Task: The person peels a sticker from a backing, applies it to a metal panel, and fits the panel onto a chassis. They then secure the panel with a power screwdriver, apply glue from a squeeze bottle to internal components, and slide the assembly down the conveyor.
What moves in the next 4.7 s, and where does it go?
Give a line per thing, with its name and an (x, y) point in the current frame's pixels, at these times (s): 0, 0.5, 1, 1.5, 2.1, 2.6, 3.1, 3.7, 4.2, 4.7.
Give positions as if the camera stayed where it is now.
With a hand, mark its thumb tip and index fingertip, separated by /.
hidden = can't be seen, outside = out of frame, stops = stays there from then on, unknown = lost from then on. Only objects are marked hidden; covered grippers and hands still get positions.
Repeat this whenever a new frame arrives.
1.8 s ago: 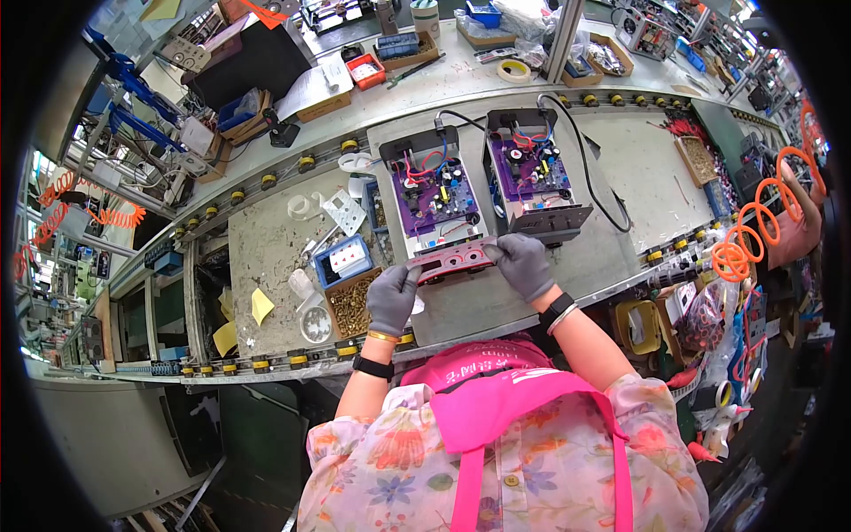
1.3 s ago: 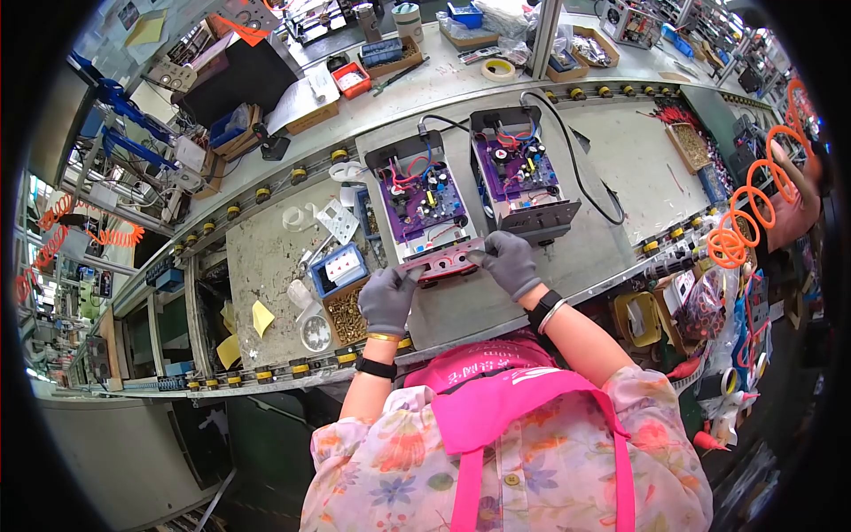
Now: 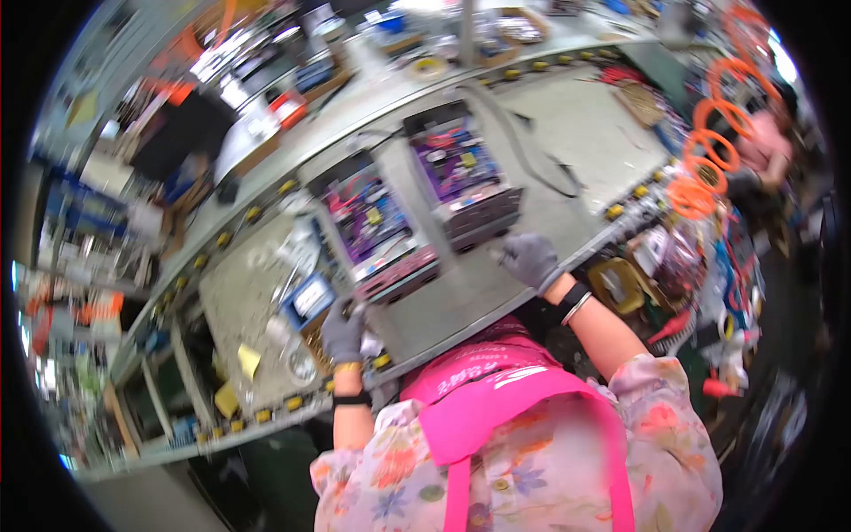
red and white control panel sticker: hidden hidden hidden hidden hidden hidden hidden (457, 267) (516, 249) (491, 219)
white sticker backing paper: (371, 344) (402, 364) (436, 384) hidden hidden hidden hidden hidden hidden hidden
white sticker backing paper: hidden hidden hidden hidden hidden hidden (375, 386) (469, 359) (494, 326) (487, 272)
left hand: (363, 303)/(352, 299) (478, 326)/(470, 324) (501, 343)/(495, 340) (502, 306)/(510, 311) (372, 336)/(382, 329) (334, 334)/(344, 329) (334, 348)/(342, 331) (487, 303)/(468, 290) (485, 275)/(484, 274) (462, 237)/(464, 233)
right hand: (493, 255)/(510, 255) (650, 255)/(653, 239) (660, 245)/(659, 235) (528, 318)/(518, 306) (390, 363)/(369, 351) (364, 353)/(332, 338) (381, 303)/(365, 299) (512, 254)/(502, 251) (548, 237)/(537, 228) (524, 205)/(517, 202)

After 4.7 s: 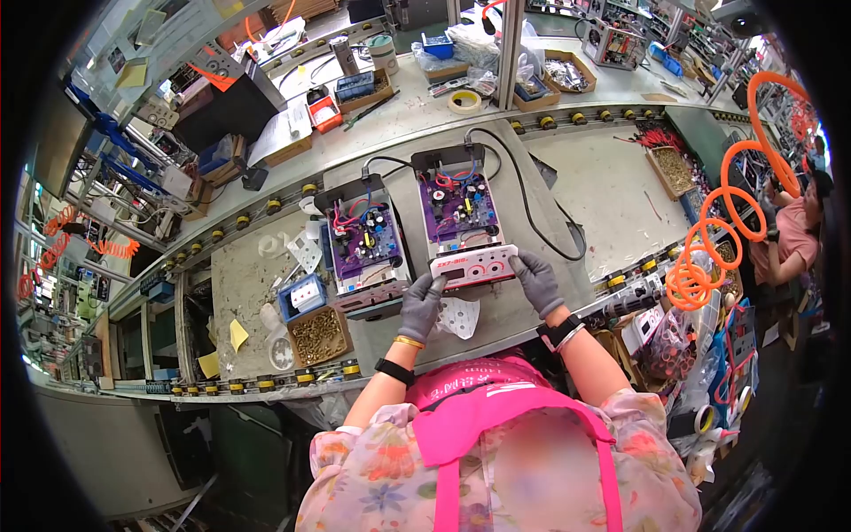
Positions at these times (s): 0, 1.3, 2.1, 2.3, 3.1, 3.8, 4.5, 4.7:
white sticker backing paper: (457, 317) (459, 316) (460, 314) (461, 314) (463, 310) (450, 328) (459, 343) (451, 359)
left hand: (441, 278)/(445, 275) (439, 274)/(443, 278) (438, 270)/(441, 273) (439, 271)/(441, 273) (439, 270)/(438, 272) (434, 276)/(427, 280) (450, 287)/(416, 260) (449, 307)/(423, 277)
right hand: (510, 260)/(506, 256) (507, 258)/(507, 258) (499, 263)/(513, 262) (498, 264)/(514, 264) (499, 264)/(516, 262) (504, 256)/(523, 257) (514, 248)/(510, 235) (510, 257)/(507, 241)

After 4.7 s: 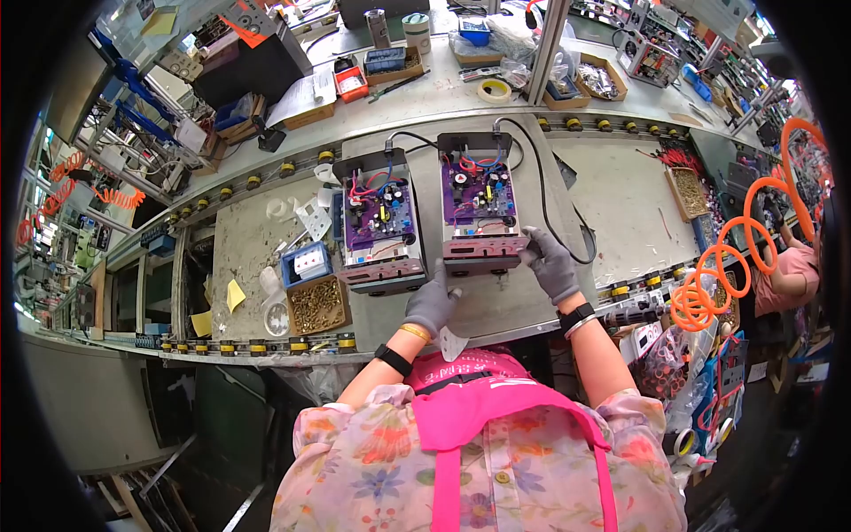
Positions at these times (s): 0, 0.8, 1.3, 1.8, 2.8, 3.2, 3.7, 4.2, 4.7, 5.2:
red and white control panel sticker: (485, 246) (483, 247) (483, 247) (483, 247) (483, 247) (483, 247) (483, 247) (483, 247) (485, 251) (492, 189)
white sticker backing paper: (452, 344) (323, 377) hidden hidden hidden hidden hidden hidden hidden hidden
orange and black knob: hidden hidden hidden hidden hidden hidden hidden (510, 288) (544, 287) (562, 234)
orange and black knob: hidden hidden hidden hidden hidden hidden hidden (486, 308) (490, 298) (495, 287)
orange and black knob: hidden hidden hidden hidden hidden hidden hidden (480, 306) (475, 287) (487, 289)
left hand: (457, 292)/(434, 258) (303, 385)/(313, 381) (312, 372)/(319, 371) (299, 398)/(303, 393) (473, 331)/(482, 333) (478, 318)/(485, 322) (503, 285)/(516, 294) (490, 285)/(500, 291) (478, 269)/(477, 271) (500, 269)/(508, 270)
right hand: (525, 250)/(524, 234) (551, 315)/(547, 310) (670, 353)/(673, 346) (690, 349)/(693, 344) (683, 355)/(687, 353) (693, 355)/(698, 352) (633, 340)/(640, 331) (502, 285)/(504, 270) (534, 287)/(534, 274) (552, 240)/(553, 220)

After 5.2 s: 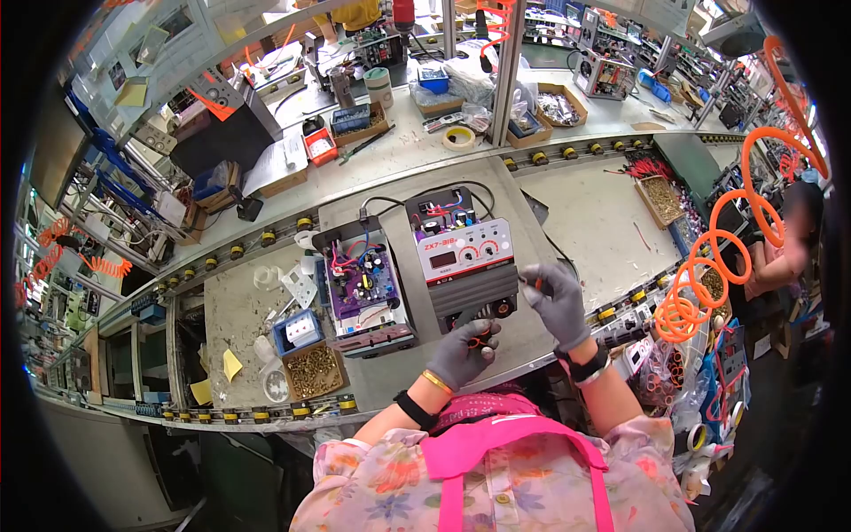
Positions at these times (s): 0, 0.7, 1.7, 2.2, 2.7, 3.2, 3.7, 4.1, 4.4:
red and white control panel sticker: (465, 249) (459, 249) (457, 244) (457, 241) (458, 240) (457, 247) (452, 247) stops
orange and black knob: (537, 283) (486, 250) (478, 245) (484, 243) (484, 242) hidden hidden hidden hidden
orange and black knob: hidden hidden hidden (473, 315) (482, 301) (479, 253) (462, 251) hidden hidden
orange and black knob: (480, 340) (475, 338) (479, 331) (467, 324) stops
orange and black knob: (473, 343) (467, 341) (473, 336) (461, 329) stops
left hand: (483, 323)/(491, 322) (475, 320)/(483, 317) (477, 315)/(485, 310) (470, 309)/(477, 301) (463, 298)/(481, 300) (469, 306)/(483, 306) stops
right hand: (528, 290)/(527, 271) (494, 260)/(484, 243) (483, 250)/(476, 242) (482, 302)/(470, 267) (488, 282)/(480, 268) (487, 252)/(475, 240) (475, 253)/(460, 240) (465, 259)/(454, 241) (464, 261)/(455, 245)

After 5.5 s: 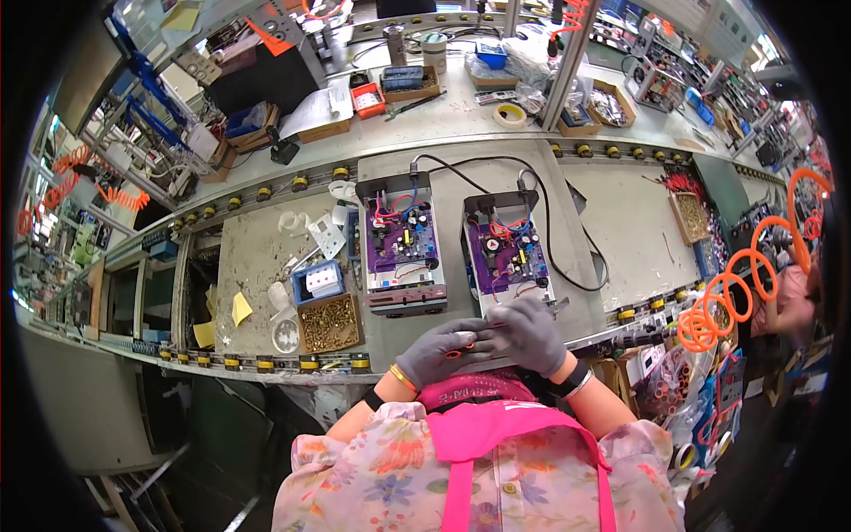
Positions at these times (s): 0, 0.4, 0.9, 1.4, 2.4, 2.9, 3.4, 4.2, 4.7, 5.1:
open welder chassis with purple circuit board: (402, 245) (402, 245) (402, 245) (400, 247) (391, 241) (394, 236) (395, 234) (389, 239) (382, 240) (383, 244)
red and white control panel sticker: (406, 295) (406, 295) (406, 295) (400, 244) (394, 229) (395, 224) (394, 220) (381, 226) stops
red and white control panel sticker: (523, 286) (530, 312) (530, 312) hidden hidden hidden hidden hidden hidden hidden
orange and black knob: (469, 347) (463, 336) (487, 334) (443, 243) (407, 228) (415, 225) (415, 223) hidden hidden hidden
orange and black knob: (453, 354) (421, 354) (417, 335) (417, 329) (417, 316) (404, 302) (409, 263) (387, 229) hidden hidden
left hand: (469, 335)/(485, 324) (435, 334)/(450, 321) (424, 319)/(428, 311) (418, 313)/(423, 299) (413, 302)/(421, 285) (382, 272)/(413, 266) (376, 266)/(417, 264) (383, 271)/(422, 271) (390, 275)/(426, 276) (408, 285)/(430, 281)
right hand: (496, 339)/(494, 314) (456, 345)/(449, 320) (476, 340)/(473, 325) (443, 248)/(431, 230) (412, 234)/(407, 223) (412, 303)/(388, 274) (421, 273)/(401, 252) (396, 232)/(385, 221) (392, 236)/(384, 225) (392, 241)/(384, 232)

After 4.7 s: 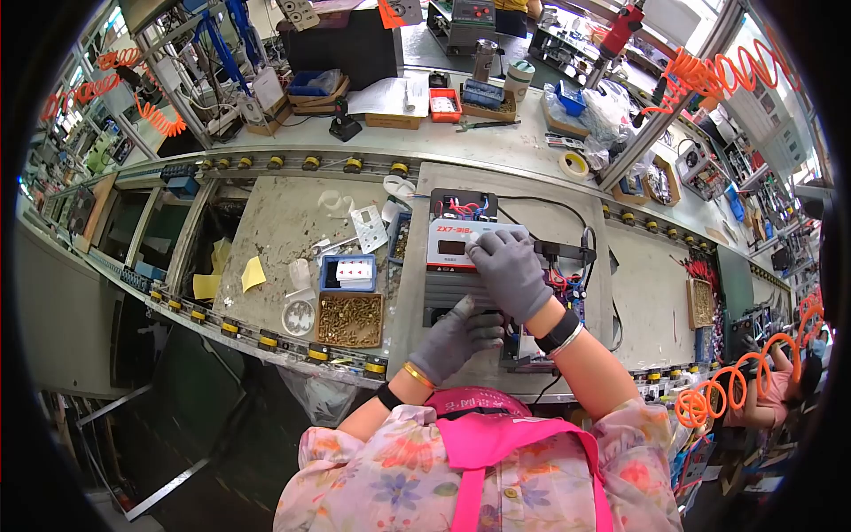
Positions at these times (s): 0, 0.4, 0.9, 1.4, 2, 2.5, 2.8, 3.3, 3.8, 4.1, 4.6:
open welder chassis with purple circuit board: (457, 259) (449, 264) (447, 270) (446, 270) (451, 260) (453, 260) (450, 262) (453, 260) (491, 255) (501, 272) (492, 295)
red and white control panel sticker: (456, 245) (457, 246) (459, 255) (459, 250) (456, 241) (457, 242) (458, 240) (459, 244) (442, 267) (439, 313) (459, 358)
left hand: (465, 299)/(495, 308) (477, 313)/(494, 313) (482, 322)/(495, 323) (480, 318)/(494, 318) (483, 316)/(488, 312) (486, 318)/(490, 311) (484, 315)/(488, 312) (485, 320)/(489, 314) (478, 335)/(487, 335) (476, 356)/(489, 355) (466, 374)/(473, 372)
right hand: (481, 262)/(475, 248) (478, 266)/(471, 255) (477, 284)/(475, 271) (477, 274)/(469, 266) (478, 260)/(472, 253) (475, 263)/(475, 257) (480, 259)/(471, 244) (477, 267)/(469, 254) (489, 273)/(484, 242) (491, 335)/(490, 297) (525, 307)/(509, 291)

